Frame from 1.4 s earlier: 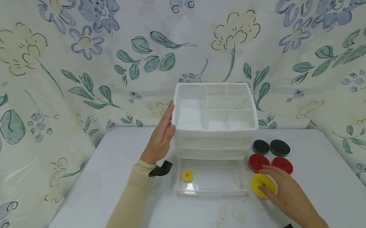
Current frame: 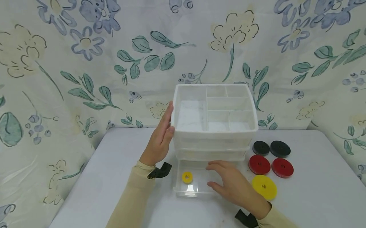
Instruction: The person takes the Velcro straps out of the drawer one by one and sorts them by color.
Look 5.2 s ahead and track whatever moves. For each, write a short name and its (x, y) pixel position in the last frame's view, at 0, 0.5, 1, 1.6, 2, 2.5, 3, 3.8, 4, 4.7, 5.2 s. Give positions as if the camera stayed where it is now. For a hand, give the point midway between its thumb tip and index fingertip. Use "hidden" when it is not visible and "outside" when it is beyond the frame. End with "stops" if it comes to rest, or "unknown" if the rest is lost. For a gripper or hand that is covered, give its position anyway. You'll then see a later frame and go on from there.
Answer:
small yellow Velcro roll: (188, 177) (188, 177) (188, 177) (188, 177) (187, 176) (187, 177) (187, 176) (192, 175) (195, 174) (209, 172) (221, 173)
right hand: (197, 176) (187, 175) (182, 174) (178, 175) (178, 176) (178, 176) (178, 176) (181, 175) (184, 174) (198, 173) (210, 174)

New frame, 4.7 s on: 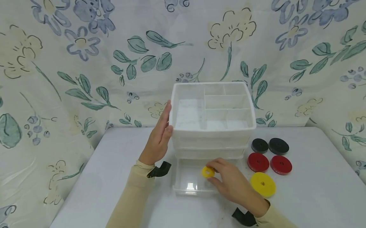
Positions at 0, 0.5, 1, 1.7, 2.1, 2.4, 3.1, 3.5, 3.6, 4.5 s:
small yellow Velcro roll: (208, 172) (220, 172) (231, 173) (248, 174) (259, 175) (268, 177) (281, 179) (284, 180) (285, 180) (286, 182)
right hand: (197, 172) (209, 173) (220, 173) (236, 176) (247, 177) (256, 177) (269, 179) (272, 180) (273, 180) (273, 183)

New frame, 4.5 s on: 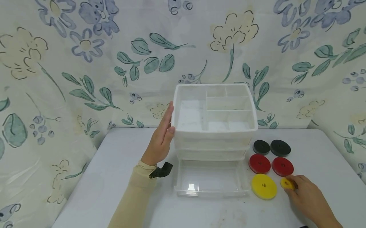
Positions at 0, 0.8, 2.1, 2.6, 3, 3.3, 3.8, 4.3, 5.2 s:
right hand: (275, 184) (275, 184) (260, 180) (245, 185) (239, 193) (232, 200) (227, 201) (228, 199) (222, 188)

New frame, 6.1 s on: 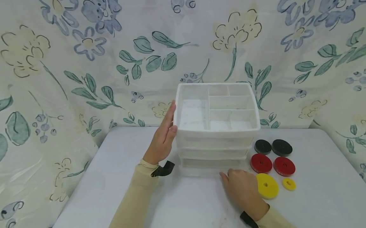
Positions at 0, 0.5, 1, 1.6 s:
right hand: (217, 179) (215, 172) (214, 166) (215, 166)

